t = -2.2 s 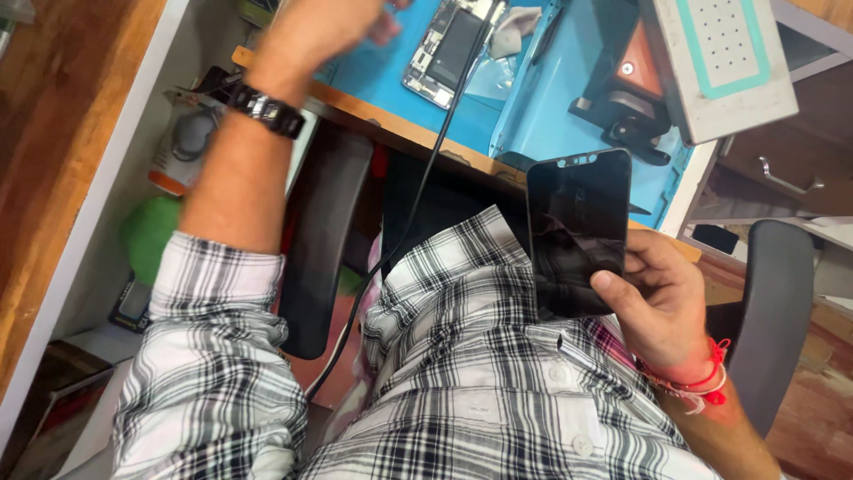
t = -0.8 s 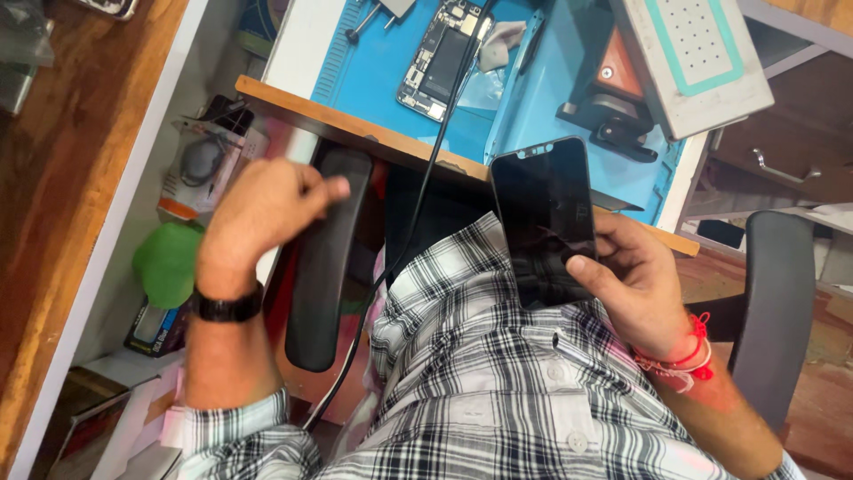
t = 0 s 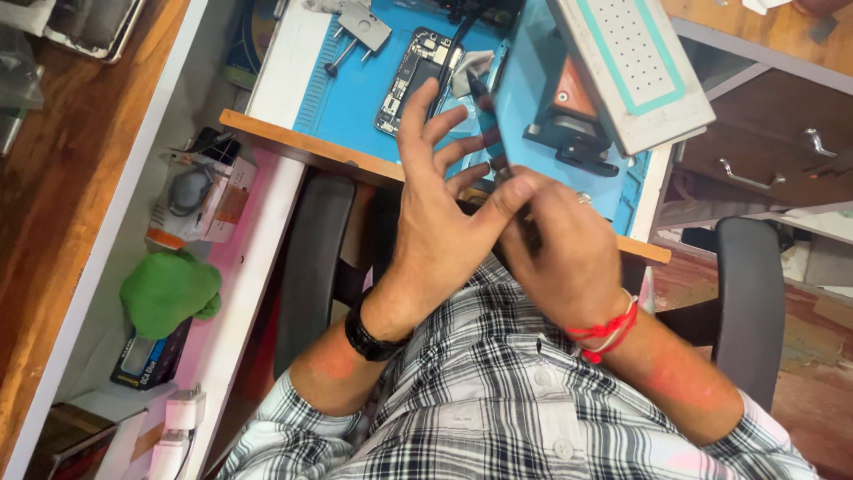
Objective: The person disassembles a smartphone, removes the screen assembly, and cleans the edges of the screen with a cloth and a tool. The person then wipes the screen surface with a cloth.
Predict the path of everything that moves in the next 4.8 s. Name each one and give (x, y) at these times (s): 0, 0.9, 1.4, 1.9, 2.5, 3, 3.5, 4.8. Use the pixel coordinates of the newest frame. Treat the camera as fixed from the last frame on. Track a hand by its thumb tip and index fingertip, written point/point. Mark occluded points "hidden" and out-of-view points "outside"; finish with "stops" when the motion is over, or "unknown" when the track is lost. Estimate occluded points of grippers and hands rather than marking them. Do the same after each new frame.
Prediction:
phone screen assembly: (498, 153) (454, 126) (480, 174) (484, 181) (483, 192) (446, 177) (381, 166) (352, 168)
small white cleaning cloth: (471, 69) (471, 69) (471, 69) (471, 69) (471, 69) (471, 69) (471, 69) (460, 90)
left hand: (524, 188)/(427, 92) (390, 112)/(479, 74) (414, 156)/(516, 134) (421, 168)/(517, 125) (427, 173)/(521, 131) (380, 168)/(484, 119) (315, 159)/(402, 105) (284, 164)/(364, 97)
right hand: (502, 208)/(518, 167) (567, 216)/(591, 181) (530, 120)/(569, 23) (530, 108)/(555, 23) (527, 120)/(544, 33) outside outside (477, 122)/(479, 104)

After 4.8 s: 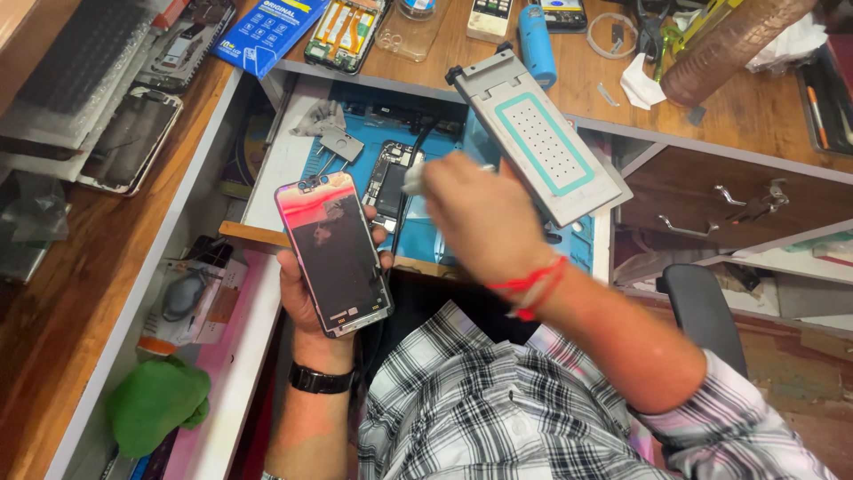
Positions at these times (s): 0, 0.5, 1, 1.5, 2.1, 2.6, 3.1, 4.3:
phone screen assembly: (335, 253) (349, 254) (351, 258) (351, 260) (352, 256) (355, 258) (356, 250) (351, 256)
small white cleaning cloth: (417, 177) (683, 126) (713, 114) (739, 115) (730, 122) (745, 138) (732, 113) (679, 118)
brownish plastic bottle: (726, 51) (726, 51) (726, 51) (726, 51) (726, 51) (726, 51) (726, 51) (735, 82)
left hand: (277, 260)/(339, 194) (291, 258)/(356, 193) (292, 258)/(358, 197) (294, 259)/(363, 200) (295, 257)/(360, 196) stops
right hand: (435, 201)/(433, 187) (731, 124)/(725, 105) (745, 134)/(745, 117) (761, 131)/(780, 113) (757, 131)/(767, 118) (756, 150)/(757, 126) (741, 118)/(747, 113) (757, 97)/(763, 71)

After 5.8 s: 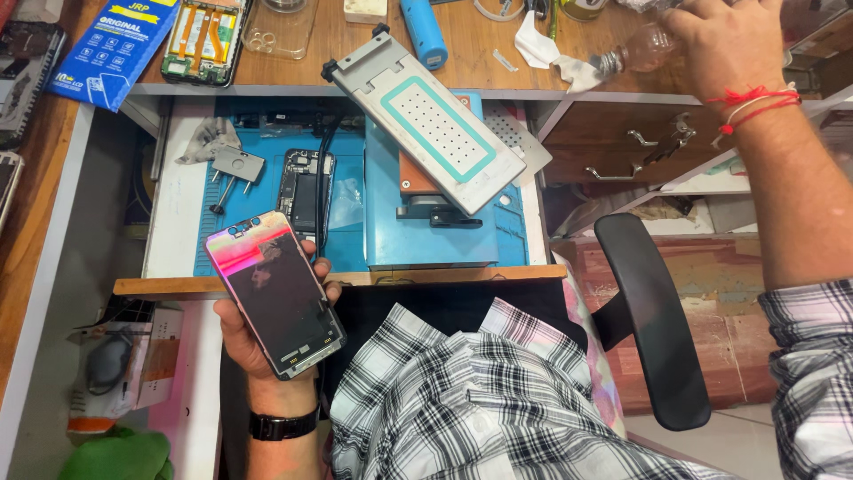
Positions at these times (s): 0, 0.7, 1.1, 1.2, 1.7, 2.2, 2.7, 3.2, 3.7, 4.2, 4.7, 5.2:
phone screen assembly: (276, 293) (277, 293) (281, 293) (280, 293) (272, 284) (296, 279) (347, 290) (383, 308) (384, 316) (386, 319) (396, 316) (395, 318)
small white cleaning cloth: (578, 73) (578, 73) (578, 73) (578, 73) (578, 73) (577, 77) (577, 139) (371, 251) (355, 270) (362, 272) (378, 253) (377, 253)
brownish plastic bottle: (673, 43) (669, 45) outside outside (675, 22) stops
left hand: (211, 308)/(275, 235) (212, 309)/(276, 231) (212, 307)/(282, 226) (212, 306)/(281, 224) (204, 304)/(278, 221) (240, 296)/(301, 219) (290, 270)/(360, 226) (323, 282)/(403, 244) (334, 303)/(403, 254) (331, 304)/(404, 251) (345, 297)/(421, 260) (344, 299)/(422, 261)
right hand: (703, 42)/(677, 33) (687, 59)/(677, 39) (670, 40)/outside (674, 31)/outside (659, 66)/(673, 56) (593, 81)/(608, 83) (625, 118)/(631, 116) (409, 257)/(394, 237) (403, 271)/(376, 257) (395, 271)/(381, 262) (409, 265)/(389, 249) (424, 267)/(393, 253)

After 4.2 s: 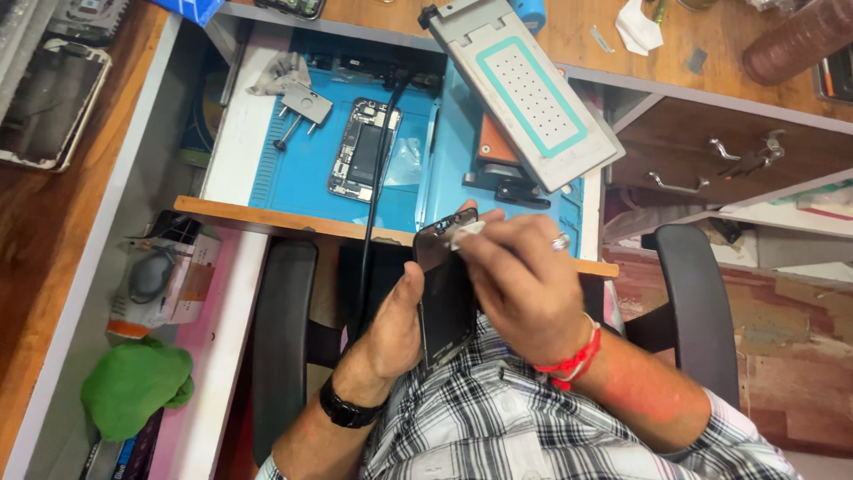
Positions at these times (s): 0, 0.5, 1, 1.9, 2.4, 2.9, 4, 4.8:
phone screen assembly: (446, 289) (451, 289) (451, 291) (452, 295) (453, 294) (453, 296) (456, 298) (430, 292)
small white cleaning cloth: (465, 233) (482, 217) (475, 218) (482, 222) (472, 234) (482, 234) (496, 231) (590, 18)
left hand: (401, 261)/(474, 225) (409, 258)/(483, 238) (408, 260)/(485, 240) (410, 267)/(483, 232) (409, 268)/(483, 229) (409, 274)/(475, 227) (410, 273)/(488, 246) (379, 252)/(454, 194)
right hand: (469, 242)/(464, 230) (484, 239)/(474, 218) (496, 245)/(475, 224) (500, 252)/(480, 224) (501, 252)/(478, 229) (501, 247)/(475, 228) (517, 243)/(489, 221) unknown

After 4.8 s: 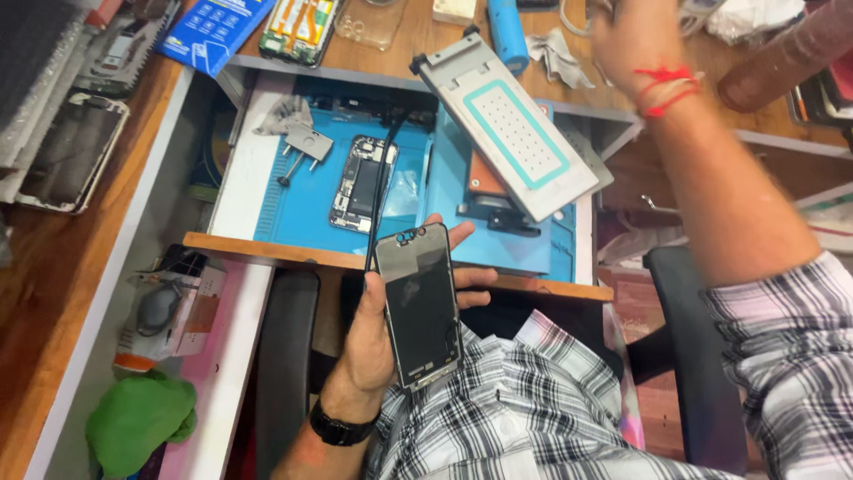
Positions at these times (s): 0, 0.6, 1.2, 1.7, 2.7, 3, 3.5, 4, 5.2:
phone screen assembly: (418, 305) (405, 313) (438, 319) (480, 345) (505, 356) (499, 349) (471, 329) (442, 325) (448, 330)
blue electric glue remover tool: (507, 32) outside (533, 349) (542, 373) (561, 384) (552, 376) (530, 351) (576, 352) (546, 333)
left hand: (366, 270)/(438, 212) (342, 264)/(406, 220) (375, 262)/(501, 238) (445, 295)/(551, 291) (487, 319)/(575, 312) (474, 297)/(565, 291) (425, 252)/(520, 242) (396, 247)/(487, 228) (411, 252)/(493, 236)

